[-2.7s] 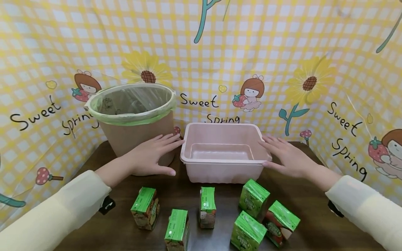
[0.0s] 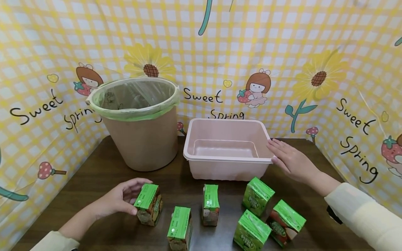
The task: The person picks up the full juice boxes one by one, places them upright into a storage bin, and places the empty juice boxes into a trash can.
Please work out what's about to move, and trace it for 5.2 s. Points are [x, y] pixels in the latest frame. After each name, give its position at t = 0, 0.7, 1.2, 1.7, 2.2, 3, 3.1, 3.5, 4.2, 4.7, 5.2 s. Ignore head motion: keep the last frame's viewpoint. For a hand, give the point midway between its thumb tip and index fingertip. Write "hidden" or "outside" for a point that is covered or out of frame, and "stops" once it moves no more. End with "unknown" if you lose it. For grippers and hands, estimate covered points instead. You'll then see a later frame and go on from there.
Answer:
green-topped orange juice box: [148, 204] [148, 202] [150, 189] [159, 174] [178, 152] [217, 132] [222, 131] [236, 132] [249, 138] [253, 143] [253, 144]
left hand: [140, 195] [139, 191] [140, 177] [148, 162] [168, 141] [208, 120] [213, 119] [227, 121] [242, 129] [247, 141] [246, 142]

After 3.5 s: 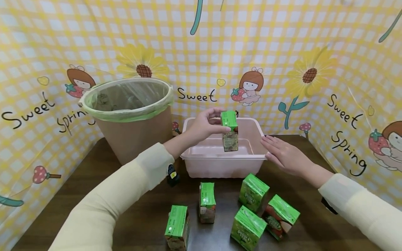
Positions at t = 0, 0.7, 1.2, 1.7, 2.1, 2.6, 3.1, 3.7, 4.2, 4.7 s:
green-topped orange juice box: [230, 130] [243, 136] [247, 140] [247, 142] [247, 144] [247, 146] [246, 148] [242, 148] stops
left hand: [221, 120] [236, 127] [242, 139] [241, 140] [241, 144] [239, 148] [237, 148] [233, 148] [233, 145] [225, 139]

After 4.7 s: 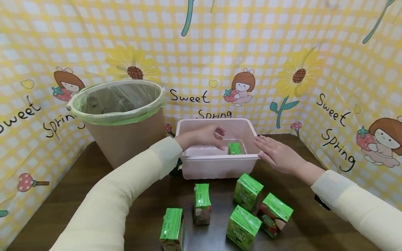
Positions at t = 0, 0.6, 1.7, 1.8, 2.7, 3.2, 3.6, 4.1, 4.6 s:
left hand: [218, 139] [212, 134] [179, 158] [174, 167] [162, 213] [164, 220] [166, 223] [167, 223] [162, 218]

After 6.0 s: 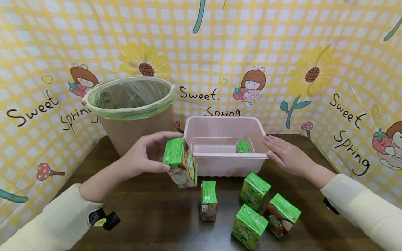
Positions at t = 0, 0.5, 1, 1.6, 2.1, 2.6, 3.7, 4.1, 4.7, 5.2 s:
green-topped orange juice box: [180, 162] [192, 143] [202, 133] [215, 127] [223, 130] [226, 135] [230, 140] [230, 142] stops
left hand: [171, 151] [182, 131] [193, 119] [209, 114] [218, 119] [222, 127] [225, 136] [225, 139] [225, 143] [226, 144]

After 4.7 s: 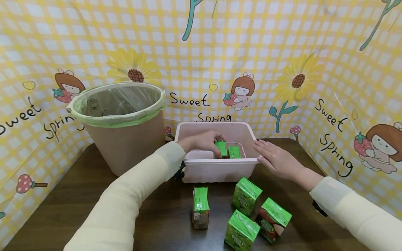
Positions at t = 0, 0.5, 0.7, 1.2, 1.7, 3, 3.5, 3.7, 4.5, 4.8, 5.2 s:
left hand: [216, 148] [217, 150] [216, 151] [216, 151] [215, 147] [191, 131] [183, 137] [182, 144] [190, 181] [194, 190] [198, 199]

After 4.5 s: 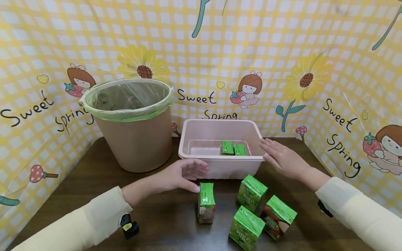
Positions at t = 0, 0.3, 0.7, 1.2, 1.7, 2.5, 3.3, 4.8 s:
green-topped red juice box: [206, 203] [206, 203] [206, 203] [207, 203] [207, 203] [206, 203] [206, 185] [208, 128]
left hand: [198, 176] [201, 185] [205, 193] [206, 194] [207, 194] [206, 193] [205, 173] [204, 113]

